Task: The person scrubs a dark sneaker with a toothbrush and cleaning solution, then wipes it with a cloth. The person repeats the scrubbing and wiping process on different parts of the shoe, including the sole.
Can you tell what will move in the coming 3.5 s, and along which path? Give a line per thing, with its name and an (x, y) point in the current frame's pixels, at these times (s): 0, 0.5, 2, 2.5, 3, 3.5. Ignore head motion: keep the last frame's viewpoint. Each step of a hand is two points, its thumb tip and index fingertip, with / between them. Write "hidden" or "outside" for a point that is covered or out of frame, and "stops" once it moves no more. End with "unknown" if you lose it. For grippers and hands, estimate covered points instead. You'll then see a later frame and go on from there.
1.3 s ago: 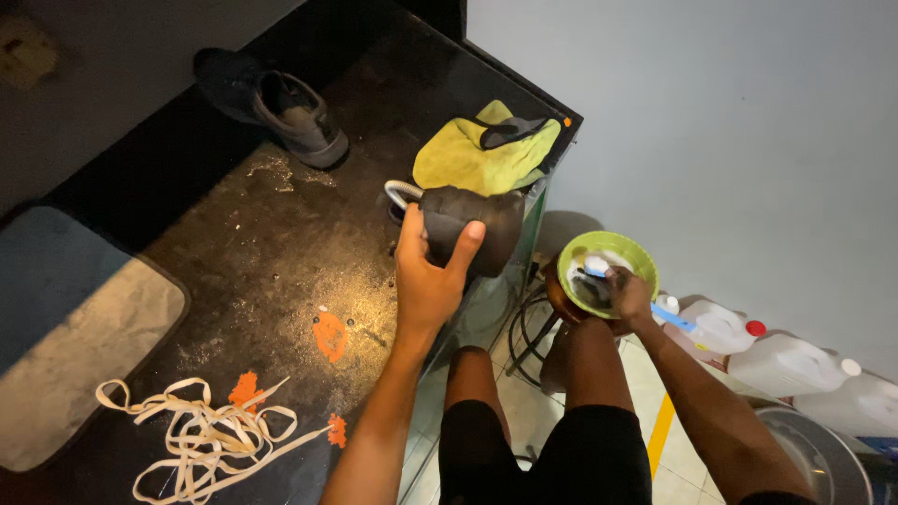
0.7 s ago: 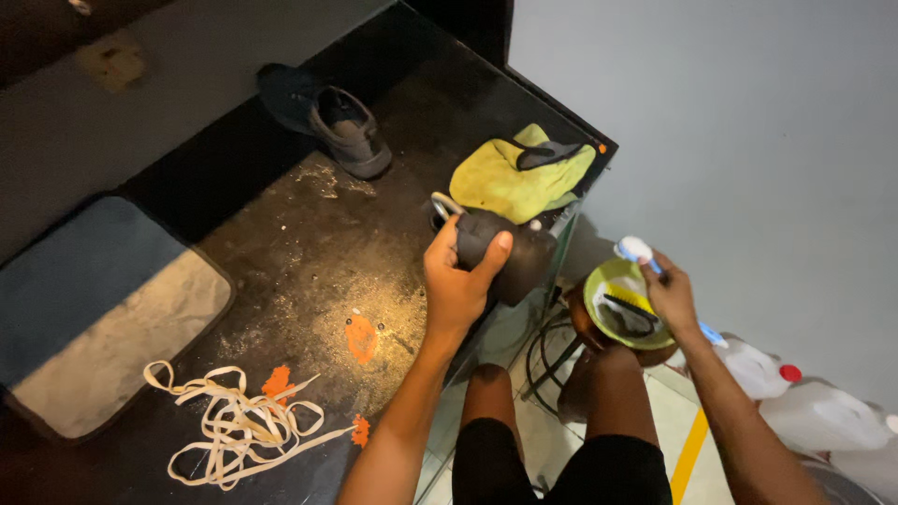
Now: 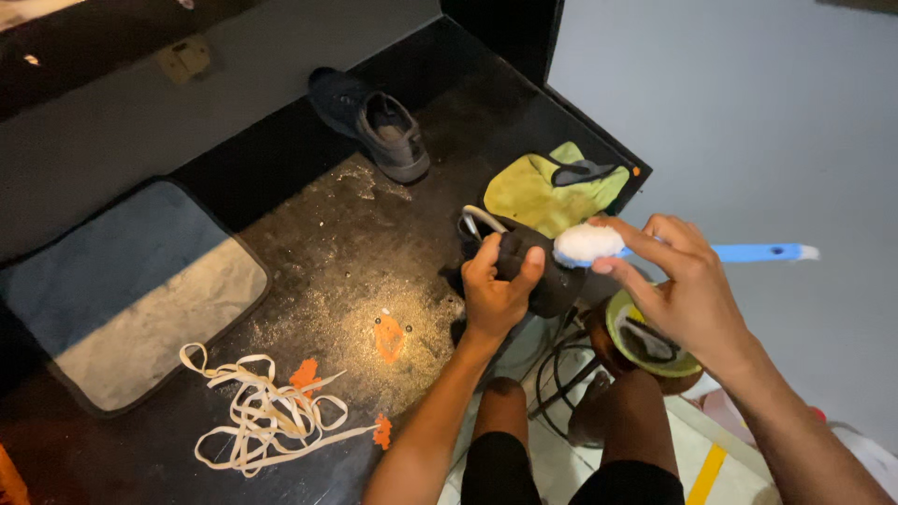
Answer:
dark sneaker: (522, 267) (516, 252) (530, 231) (529, 231) (524, 237) (515, 249)
blue toothbrush with white head: (688, 251) (695, 240) (686, 256) (678, 256) (662, 259) (661, 257)
left hand: (538, 261)/(519, 271) (540, 241)/(526, 256) (544, 206)/(534, 230) (544, 204)/(533, 232) (534, 212)/(523, 238) (527, 234)/(514, 260)
right hand: (604, 273)/(596, 234) (591, 289)/(583, 239) (577, 295)/(572, 260) (581, 297)/(576, 263) (592, 292)/(596, 254) (599, 273)/(606, 246)

